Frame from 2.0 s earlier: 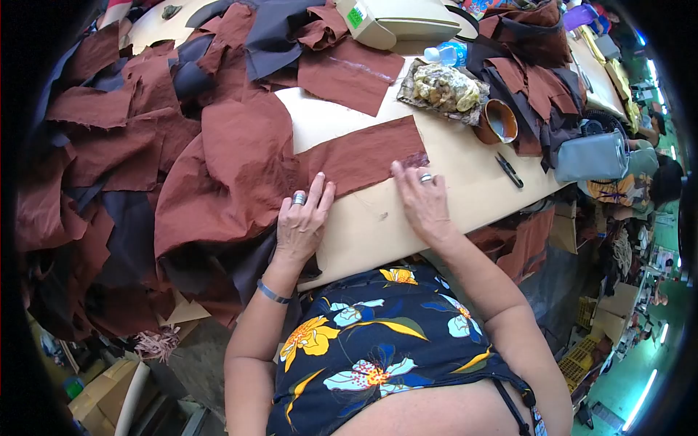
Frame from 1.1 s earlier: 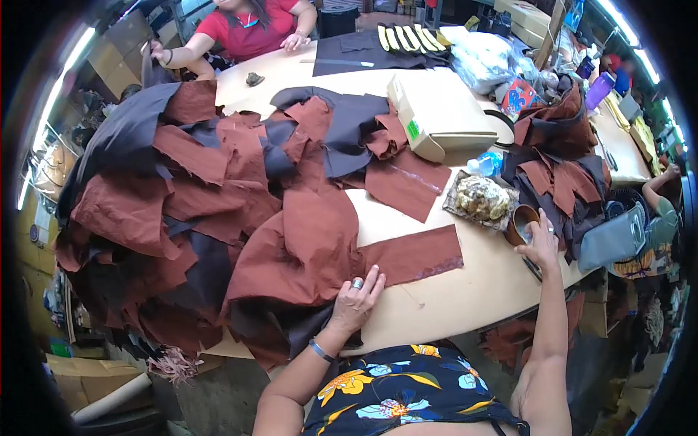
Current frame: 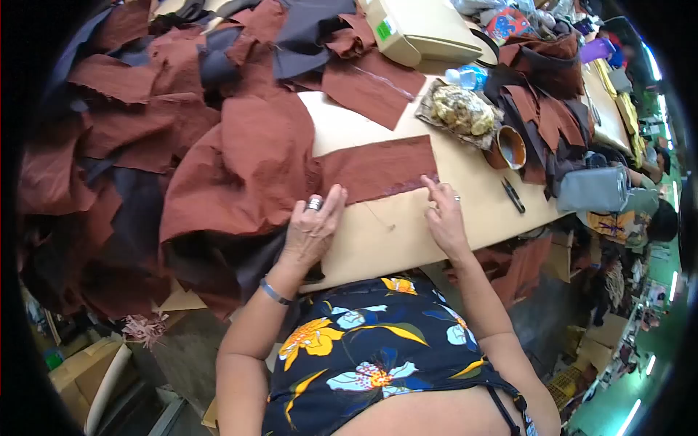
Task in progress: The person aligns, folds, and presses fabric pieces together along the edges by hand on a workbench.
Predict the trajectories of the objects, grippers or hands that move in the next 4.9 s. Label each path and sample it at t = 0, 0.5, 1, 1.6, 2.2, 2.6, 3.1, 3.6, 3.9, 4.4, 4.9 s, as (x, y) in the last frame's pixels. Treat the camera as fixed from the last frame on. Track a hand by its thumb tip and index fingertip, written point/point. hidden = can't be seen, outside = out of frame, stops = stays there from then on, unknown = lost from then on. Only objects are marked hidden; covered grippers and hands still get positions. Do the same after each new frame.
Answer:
rust-brown and dark navy sewn fabric piece: (253, 191) (254, 188) (254, 188) (254, 190) (256, 188) (251, 188) (229, 228) (264, 169) (314, 173) (344, 154) (260, 163)
left hand: (330, 218)/(340, 193) (331, 217)/(340, 191) (323, 219)/(324, 205) (320, 224)/(319, 215) (321, 224)/(318, 217) (320, 226)/(320, 215) (205, 221)/(184, 211) (362, 187)/(364, 171) (354, 218)/(356, 211) (280, 204)/(282, 179) (214, 222)/(229, 192)
right hand: (432, 215)/(423, 181) (409, 212)/(409, 182) (407, 204)/(399, 178) (380, 213)/(365, 185) (363, 217)/(339, 203) (408, 213)/(397, 189) (313, 186)/(271, 136) (360, 109)/(369, 17) (384, 107)/(375, 40) (527, 33)/outside (438, 117)/(429, 88)

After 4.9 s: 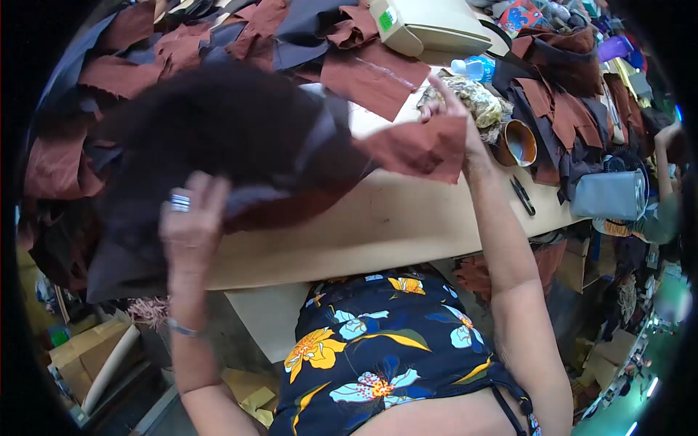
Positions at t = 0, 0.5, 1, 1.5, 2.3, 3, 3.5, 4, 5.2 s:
rust-brown and dark navy sewn fabric piece: (245, 153) (266, 188) (275, 181) (265, 166) (285, 192) (308, 198) (317, 189) (315, 186) (289, 189)
black thread snips: (522, 195) (522, 195) (522, 195) (522, 195) (522, 195) (516, 197) (473, 183) (472, 174) (520, 203)
left hand: (203, 207)/(217, 180) (437, 397)/(462, 393) (392, 246)/(405, 230) (296, 174)/(306, 154) (354, 223)/(376, 196) (439, 196)/(447, 188) (453, 178)/(470, 157) (450, 179)/(472, 150) (374, 207)/(382, 193)
right hand: (434, 106)/(429, 77) (412, 214)/(408, 171) (412, 217)/(400, 183) (479, 133)/(464, 94) (475, 200)/(475, 166) (518, 210)/(528, 177) (477, 192)/(492, 165) (470, 177)/(487, 148) (459, 174)/(475, 139)

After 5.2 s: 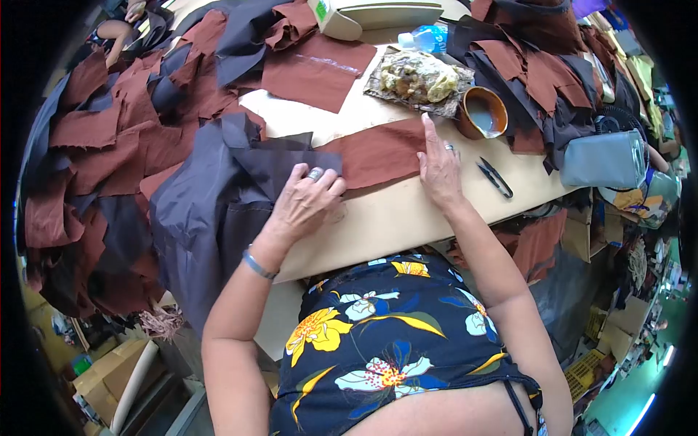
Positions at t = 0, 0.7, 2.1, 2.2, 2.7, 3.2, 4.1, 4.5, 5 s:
rust-brown and dark navy sewn fabric piece: (240, 202) (230, 196) (253, 197) (252, 197) (252, 198) (243, 197) stops
left hand: (326, 205)/(333, 189) (327, 208)/(319, 196) (324, 222)/(336, 206) (326, 221)/(335, 206) (329, 220)/(335, 205) (325, 221)/(337, 204) stops
right hand: (419, 155)/(428, 115) (421, 150)/(421, 113) (488, 158)/(494, 133) (491, 157)/(495, 133) (417, 196)/(410, 158) (453, 198)/(445, 162) (430, 198)/(422, 171) (425, 198)/(415, 168) (387, 213)/(377, 188)

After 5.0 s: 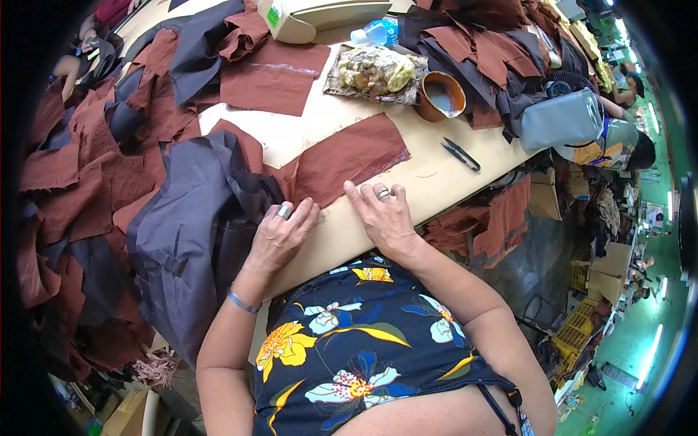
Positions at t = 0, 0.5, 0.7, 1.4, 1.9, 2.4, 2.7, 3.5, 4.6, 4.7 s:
rust-brown and dark navy sewn fabric piece: (218, 218) (219, 216) (218, 217) (212, 221) (210, 224) (206, 226) (205, 227) (210, 223) (186, 261) (187, 264)
left hand: (303, 225)/(313, 204) (302, 225)/(312, 205) (301, 227)/(313, 207) (301, 229)/(310, 207) (298, 233)/(307, 212) (295, 237)/(297, 226) (295, 237)/(296, 227) (295, 237)/(297, 226) (270, 230)/(255, 190) (257, 229)/(234, 191)
right hand: (366, 206)/(352, 183) (451, 128)/(445, 99) (456, 126)/(452, 100) (375, 202)/(370, 169) (366, 202)/(354, 174) (359, 202)/(347, 173) (332, 226)/(312, 200) (404, 187)/(385, 164) (366, 192)/(345, 150) (365, 190)/(344, 148)

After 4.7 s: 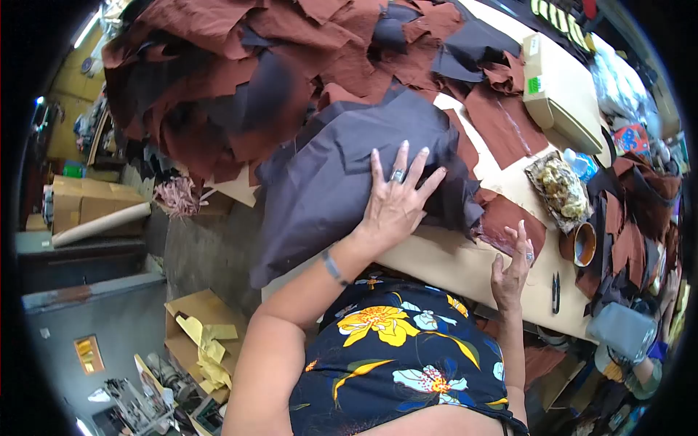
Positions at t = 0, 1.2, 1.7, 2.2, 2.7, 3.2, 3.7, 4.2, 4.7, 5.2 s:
rust-brown and dark navy sewn fabric piece: (354, 172) (385, 66) (261, 49) (80, 191) (95, 36) outside outside stops
left hand: (421, 208)/(441, 171) outside/(325, 6) (109, 20)/(138, 3) unknown
right hand: (500, 257)/(521, 221) (520, 268)/(539, 238) (507, 264)/(521, 232) (498, 245)/(507, 213) (493, 243)/(503, 209) (491, 254)/(505, 223) (539, 270)/(558, 244) (612, 254)/(633, 236) (611, 247)/(628, 227) (613, 249)/(630, 229)

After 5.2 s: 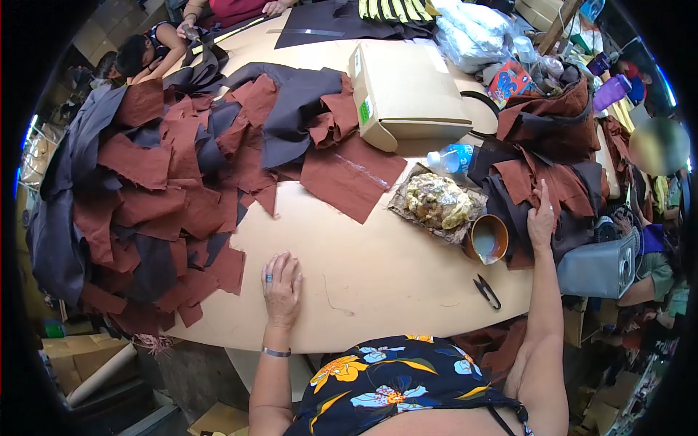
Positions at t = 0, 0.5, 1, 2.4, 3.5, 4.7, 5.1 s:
left hand: (299, 277)/(294, 260) (300, 277)/(294, 260) (299, 276)/(294, 260) (340, 222)/(336, 207) stops
right hand: (536, 210)/(544, 179) (493, 244)/(497, 215) (419, 279)/(413, 255) (433, 229)/(425, 204) (427, 247)/(413, 219) (525, 166)/(534, 134) (550, 156)/(572, 138)

